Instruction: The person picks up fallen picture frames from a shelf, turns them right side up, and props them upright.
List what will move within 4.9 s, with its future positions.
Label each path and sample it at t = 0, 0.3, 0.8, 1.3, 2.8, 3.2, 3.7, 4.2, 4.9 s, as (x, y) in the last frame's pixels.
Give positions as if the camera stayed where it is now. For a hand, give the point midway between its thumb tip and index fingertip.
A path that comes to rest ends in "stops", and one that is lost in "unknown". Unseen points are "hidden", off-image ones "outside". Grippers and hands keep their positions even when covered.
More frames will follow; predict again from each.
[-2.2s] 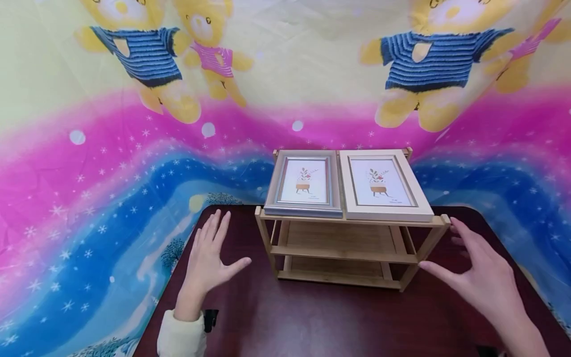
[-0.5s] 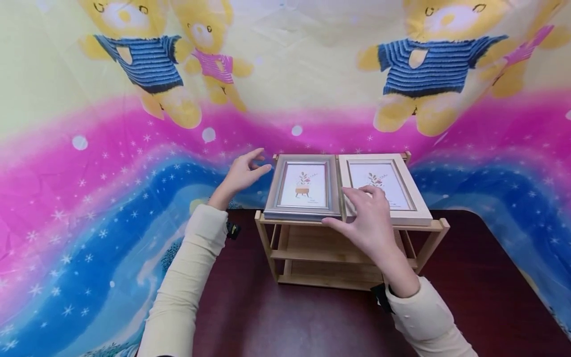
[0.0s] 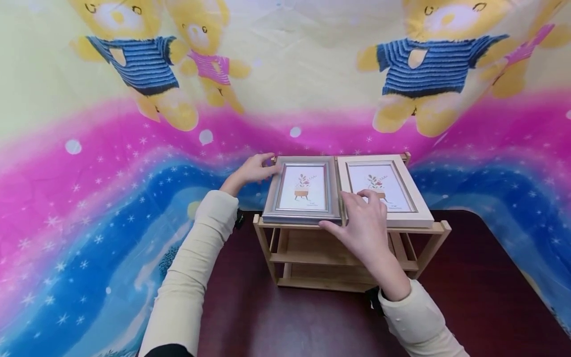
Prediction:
silver-gray picture frame: (302, 187) (302, 187) (298, 185) (297, 177) (297, 167) (297, 167) (295, 168) (295, 168) (299, 163)
left hand: (281, 160) (282, 163) (277, 160) (272, 147) (262, 135) (261, 135) (260, 148) (260, 172) (262, 166)
right hand: (334, 209) (333, 210) (329, 209) (329, 201) (334, 174) (337, 164) (336, 162) (337, 163) (339, 159)

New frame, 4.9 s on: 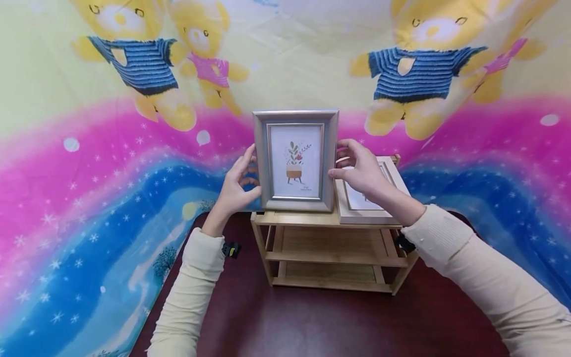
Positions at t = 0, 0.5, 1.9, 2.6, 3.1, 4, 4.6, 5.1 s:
left hand: (261, 165) (262, 163) (263, 170) (265, 171) (265, 172) (273, 176) stops
right hand: (334, 159) (335, 157) (332, 153) (335, 135) (334, 113) (328, 105) (326, 103) (324, 102)

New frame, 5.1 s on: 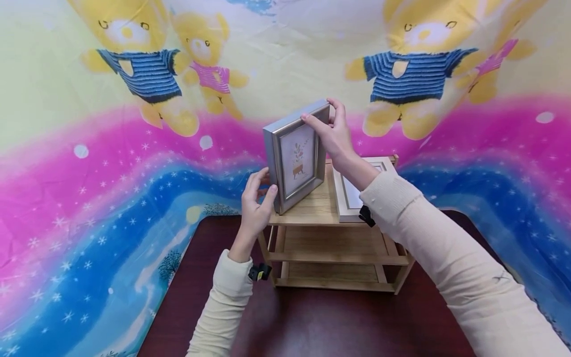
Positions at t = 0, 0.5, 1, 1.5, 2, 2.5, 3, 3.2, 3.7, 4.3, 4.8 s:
left hand: (275, 177) (276, 176) (278, 177) (283, 175) (284, 176) (281, 176) (283, 183) (284, 182) (289, 185) (290, 178) (297, 178)
right hand: (319, 105) (317, 103) (315, 103) (315, 101) (309, 106) (295, 123) (293, 129) (293, 130) (295, 133) stops

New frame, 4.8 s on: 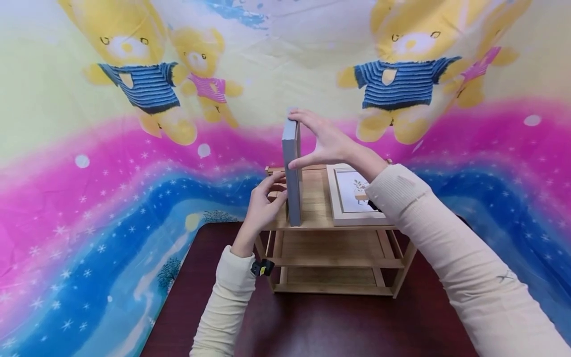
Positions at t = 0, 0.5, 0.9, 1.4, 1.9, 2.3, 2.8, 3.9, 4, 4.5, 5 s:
left hand: (291, 182) (288, 182) (281, 180) (275, 181) (275, 182) (278, 186) (285, 185) stops
right hand: (291, 140) (287, 144) (280, 143) (272, 146) (271, 148) (271, 148) (270, 147) (271, 141) (272, 140) (279, 134) (283, 132)

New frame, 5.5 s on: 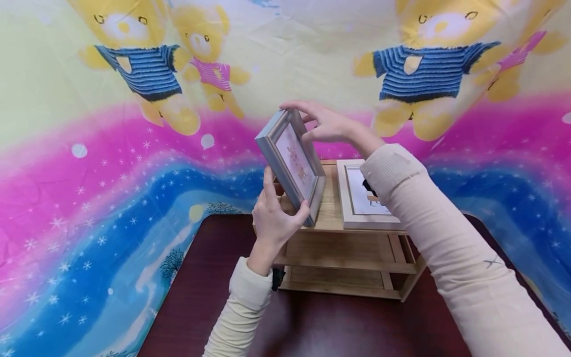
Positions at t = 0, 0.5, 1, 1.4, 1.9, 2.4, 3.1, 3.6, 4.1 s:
left hand: (291, 184) (286, 181) (281, 181) (278, 180) (273, 177) (270, 178) (265, 177) stops
right hand: (294, 122) (303, 119) (308, 119) (314, 116) (319, 116) (321, 116) (325, 119) (329, 123) (330, 127)

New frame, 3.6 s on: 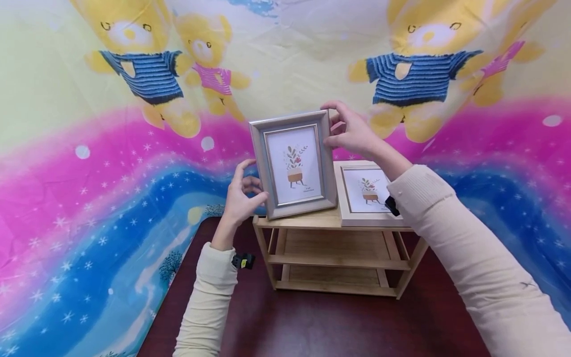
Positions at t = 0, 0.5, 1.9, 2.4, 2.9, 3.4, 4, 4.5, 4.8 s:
left hand: (265, 176) (263, 177) (257, 187) (285, 206) (325, 214) (352, 215) (357, 213) stops
right hand: (325, 125) (326, 129) (344, 141) (374, 158) (390, 159) (403, 157) (399, 167) (400, 173) (401, 175)

